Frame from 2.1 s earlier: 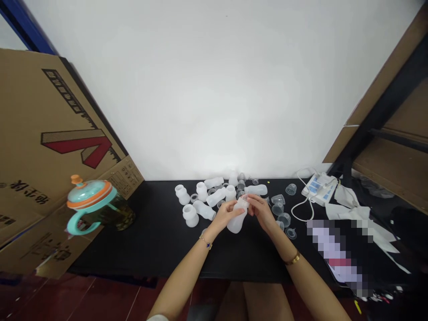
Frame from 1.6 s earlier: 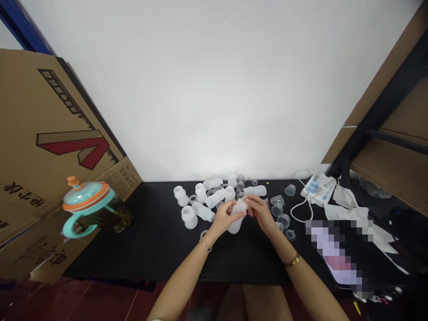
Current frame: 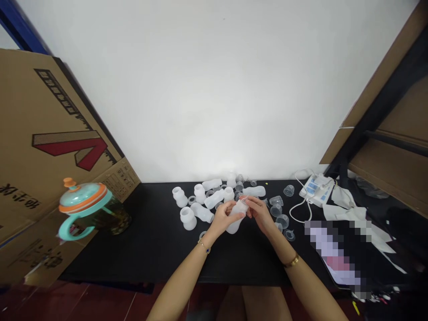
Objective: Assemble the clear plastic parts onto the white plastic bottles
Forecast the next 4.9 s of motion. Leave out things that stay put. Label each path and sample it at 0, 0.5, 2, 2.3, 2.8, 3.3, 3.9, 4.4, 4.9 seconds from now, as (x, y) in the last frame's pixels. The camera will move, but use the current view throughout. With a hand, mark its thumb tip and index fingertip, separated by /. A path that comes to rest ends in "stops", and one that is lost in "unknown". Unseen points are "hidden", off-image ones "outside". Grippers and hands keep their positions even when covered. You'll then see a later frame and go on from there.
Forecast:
right hand: (245, 200)/(241, 199) (245, 200)/(241, 201) (243, 200)/(244, 203) (243, 201)/(246, 205) (243, 201)/(247, 207) (244, 202)/(245, 204) (243, 206)/(239, 203) stops

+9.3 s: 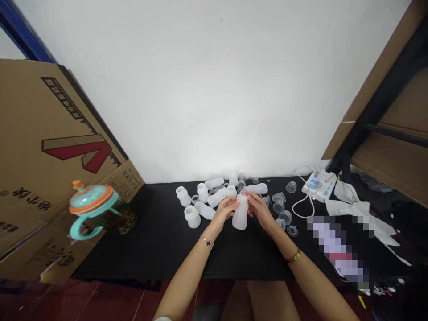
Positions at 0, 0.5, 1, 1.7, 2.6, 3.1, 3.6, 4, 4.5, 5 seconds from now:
white plastic bottle: (241, 213) (242, 211) (253, 203) (245, 203) stops
left hand: (240, 202)/(240, 201) (244, 206)/(241, 200) (245, 210)/(244, 206) (238, 214)/(242, 215) (239, 210)/(239, 209) stops
right hand: (248, 196)/(242, 192) (245, 201)/(242, 192) (251, 196)/(253, 188) (245, 201)/(245, 191) (244, 201)/(245, 190) (244, 199)/(247, 190) (266, 189)/(267, 188) (262, 201)/(263, 194) (263, 203)/(264, 197) (260, 200)/(261, 196)

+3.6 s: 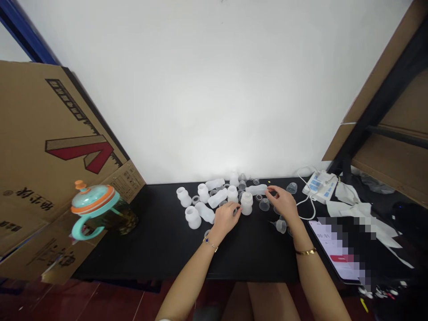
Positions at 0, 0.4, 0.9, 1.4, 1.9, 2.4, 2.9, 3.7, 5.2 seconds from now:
clear plastic cap: (264, 204) (264, 204) (264, 205) (261, 202) (263, 192) (265, 188) (265, 188) (264, 190) (261, 195)
left hand: (240, 208)/(241, 208) (240, 208)/(241, 208) (240, 208)/(241, 208) (241, 208)/(241, 208) (240, 207)/(241, 205) (240, 207)/(240, 200) (240, 207)/(241, 201) (241, 208)/(241, 201) (244, 207)/(239, 198)
right hand: (267, 190)/(267, 189) (263, 202)/(264, 195) (264, 204)/(264, 198) (260, 201)/(262, 197) (261, 192)/(263, 188) (267, 187)/(265, 185) (268, 186)/(264, 189) (267, 188)/(265, 184) (264, 189)/(259, 188)

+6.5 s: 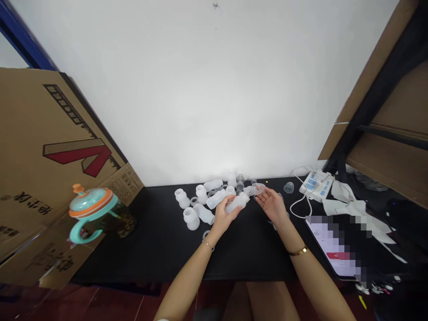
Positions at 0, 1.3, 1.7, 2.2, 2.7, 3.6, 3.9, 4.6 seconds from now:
clear plastic cap: (258, 190) (252, 192) stops
right hand: (265, 188)/(263, 187) (258, 190)/(256, 185) stops

